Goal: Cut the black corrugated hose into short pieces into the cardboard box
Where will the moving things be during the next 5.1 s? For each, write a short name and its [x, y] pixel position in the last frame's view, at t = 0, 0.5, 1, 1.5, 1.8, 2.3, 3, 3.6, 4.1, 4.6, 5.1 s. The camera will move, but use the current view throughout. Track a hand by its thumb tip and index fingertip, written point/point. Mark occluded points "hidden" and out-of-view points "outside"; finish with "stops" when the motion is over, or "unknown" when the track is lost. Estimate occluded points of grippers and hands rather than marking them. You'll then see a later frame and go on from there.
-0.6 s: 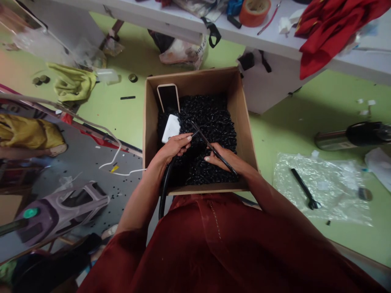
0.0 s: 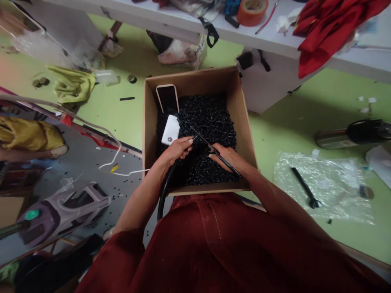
black corrugated hose: [169, 174] [173, 177] [175, 174] [176, 173] [176, 171] [176, 169] [169, 173] [168, 174] [168, 174] [173, 169] [171, 171]
large black-handled scissors: [211, 148] [214, 152] [217, 143] [215, 142] [214, 142] [212, 145] [212, 148] [212, 149] [212, 151] [217, 141] [212, 145]
left hand: [195, 140]/[197, 139] [197, 143]/[196, 145] [193, 140]/[194, 139] [197, 141]/[199, 134] [192, 135]/[193, 128] [191, 133]/[192, 126] [196, 142]/[199, 134] [198, 144]/[200, 142] [197, 145]/[195, 147] [194, 140]/[195, 131] [191, 133]/[192, 131]
right hand: [211, 156]/[211, 153] [214, 157]/[214, 155] [210, 149]/[212, 143] [209, 150]/[211, 139] [207, 150]/[210, 140] [206, 153]/[209, 143] [206, 156]/[208, 145] [212, 155]/[211, 152] [212, 155]/[211, 154] [212, 148]/[211, 142] [206, 153]/[209, 142]

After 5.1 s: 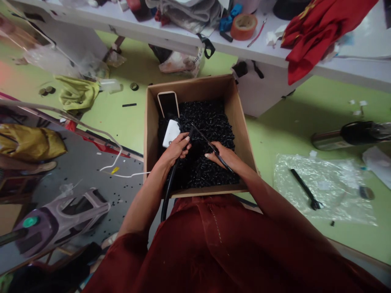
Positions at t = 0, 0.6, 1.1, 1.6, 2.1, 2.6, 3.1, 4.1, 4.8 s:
black corrugated hose: [172, 173] [172, 173] [171, 174] [171, 176] [173, 174] [177, 172] [174, 174] [183, 178] [182, 203]
large black-handled scissors: [212, 147] [211, 149] [212, 149] [212, 151] [214, 148] [216, 146] [215, 150] [216, 147] [220, 152]
left hand: [192, 136]/[193, 134] [195, 140]/[196, 135] [195, 142]/[197, 137] [196, 144]/[198, 140] [191, 144]/[195, 142] [194, 138]/[195, 133] [192, 141]/[191, 140] [193, 146]/[195, 143] [194, 171]/[194, 159]
right hand: [207, 155]/[209, 145] [206, 157]/[208, 146] [206, 157]/[208, 147] [211, 156]/[212, 155] [210, 152]/[212, 150] [211, 151]/[214, 148] [210, 154]/[214, 155] [211, 151]/[216, 150] [214, 162]/[212, 152]

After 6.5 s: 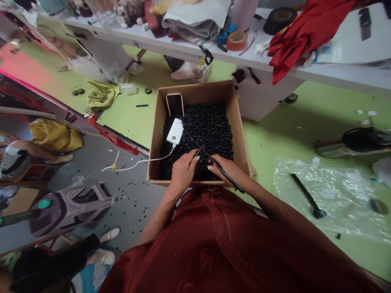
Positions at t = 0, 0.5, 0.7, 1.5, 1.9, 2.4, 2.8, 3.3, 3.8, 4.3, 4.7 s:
black corrugated hose: [189, 168] [187, 168] [187, 168] [186, 175] [189, 177] [189, 170] [174, 172] [176, 174] [179, 173] stops
large black-handled scissors: [216, 164] [214, 163] [214, 163] [220, 150] [216, 137] [218, 132] [216, 154] [215, 160] stops
left hand: [197, 157]/[200, 150] [197, 156]/[199, 151] [196, 156]/[198, 151] [197, 154]/[199, 145] [203, 156]/[203, 150] [200, 159]/[200, 154] [184, 147]/[187, 144] [189, 151]/[192, 145] [192, 152]/[196, 149] [193, 152]/[196, 156] [193, 152]/[196, 155]
right hand: [209, 168]/[208, 164] [208, 168]/[209, 166] [209, 168]/[210, 167] [212, 157]/[212, 152] [206, 147]/[207, 138] [205, 142]/[208, 133] [208, 160]/[209, 146] [205, 165]/[205, 153] [210, 162]/[208, 159] [212, 163]/[209, 161] [214, 163]/[209, 162]

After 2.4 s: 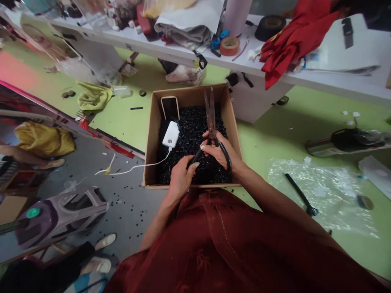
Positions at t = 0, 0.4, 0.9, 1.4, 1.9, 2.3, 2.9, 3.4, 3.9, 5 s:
black corrugated hose: [186, 175] [170, 178] [172, 180] [175, 178] [176, 177] [176, 177] [176, 176] [182, 175] [191, 183] [177, 173]
large black-handled scissors: [214, 137] [213, 158] [212, 164] [211, 162] [210, 162] [210, 162] [212, 155] [217, 143] [218, 134] [212, 163]
left hand: [196, 164]/[196, 158] [180, 152]/[183, 149] [185, 156]/[189, 150] [189, 157]/[192, 154] [190, 157]/[192, 160] [190, 156]/[192, 160] [190, 157]/[192, 156] [198, 160]/[199, 155] [200, 164]/[209, 163] [187, 159]/[187, 151]
right hand: [201, 147]/[204, 138] [204, 164]/[205, 150] [202, 169]/[201, 157] [206, 166]/[204, 162] [209, 167]/[205, 165] [210, 167]/[206, 165] [210, 162]/[208, 160] [205, 156]/[207, 146] [204, 148]/[205, 137] [203, 170]/[203, 159]

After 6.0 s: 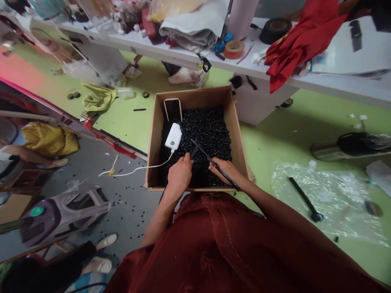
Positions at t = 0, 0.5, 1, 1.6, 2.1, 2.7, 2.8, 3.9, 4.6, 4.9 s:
black corrugated hose: [181, 175] [175, 171] [177, 172] [179, 173] [180, 173] [180, 172] stops
large black-handled scissors: [214, 164] [216, 156] [214, 165] [212, 162] [212, 161] [213, 163] [212, 161] stops
left hand: [192, 162]/[190, 156] [186, 154]/[189, 154] [188, 155]/[191, 157] [191, 158]/[194, 155] [192, 158]/[194, 154] [192, 158]/[193, 155] [191, 158]/[190, 150] [194, 150]/[197, 151] [196, 151]/[199, 154] [195, 152]/[196, 158]
right hand: [211, 167]/[210, 168] [211, 160]/[209, 159] [206, 169]/[205, 159] [204, 169]/[202, 160] [206, 165]/[205, 163] [208, 165]/[210, 166] [208, 164]/[209, 164] [204, 166]/[203, 156] [206, 162]/[205, 160] [207, 162]/[208, 162]

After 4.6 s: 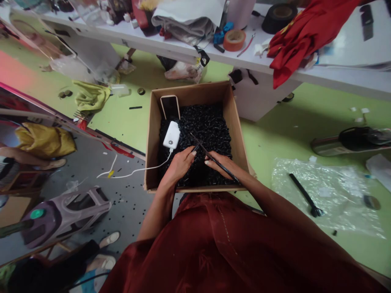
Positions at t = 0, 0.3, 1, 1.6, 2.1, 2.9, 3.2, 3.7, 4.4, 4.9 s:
black corrugated hose: [181, 171] [180, 171] [185, 187] [184, 186] [188, 180] [179, 186] [179, 186] [179, 189] [179, 186] [182, 184]
large black-handled scissors: [213, 159] [212, 159] [216, 148] [217, 140] [217, 141] [216, 160] [216, 163] [215, 162] stops
left hand: [195, 152]/[198, 155] [195, 152]/[195, 159] [206, 165]/[199, 145] [203, 174]/[202, 161] [198, 167]/[199, 156] [187, 155]/[192, 155] [189, 153]/[192, 152] [196, 154]/[197, 153] [191, 152]/[193, 153] [195, 154]/[196, 153]
right hand: [206, 163]/[205, 161] [207, 162]/[208, 162] [207, 156]/[208, 150] [207, 149]/[209, 142] [208, 151]/[210, 143] [208, 166]/[208, 152] [206, 170]/[206, 152] [206, 168]/[205, 154] [201, 168]/[201, 155] [203, 169]/[201, 154]

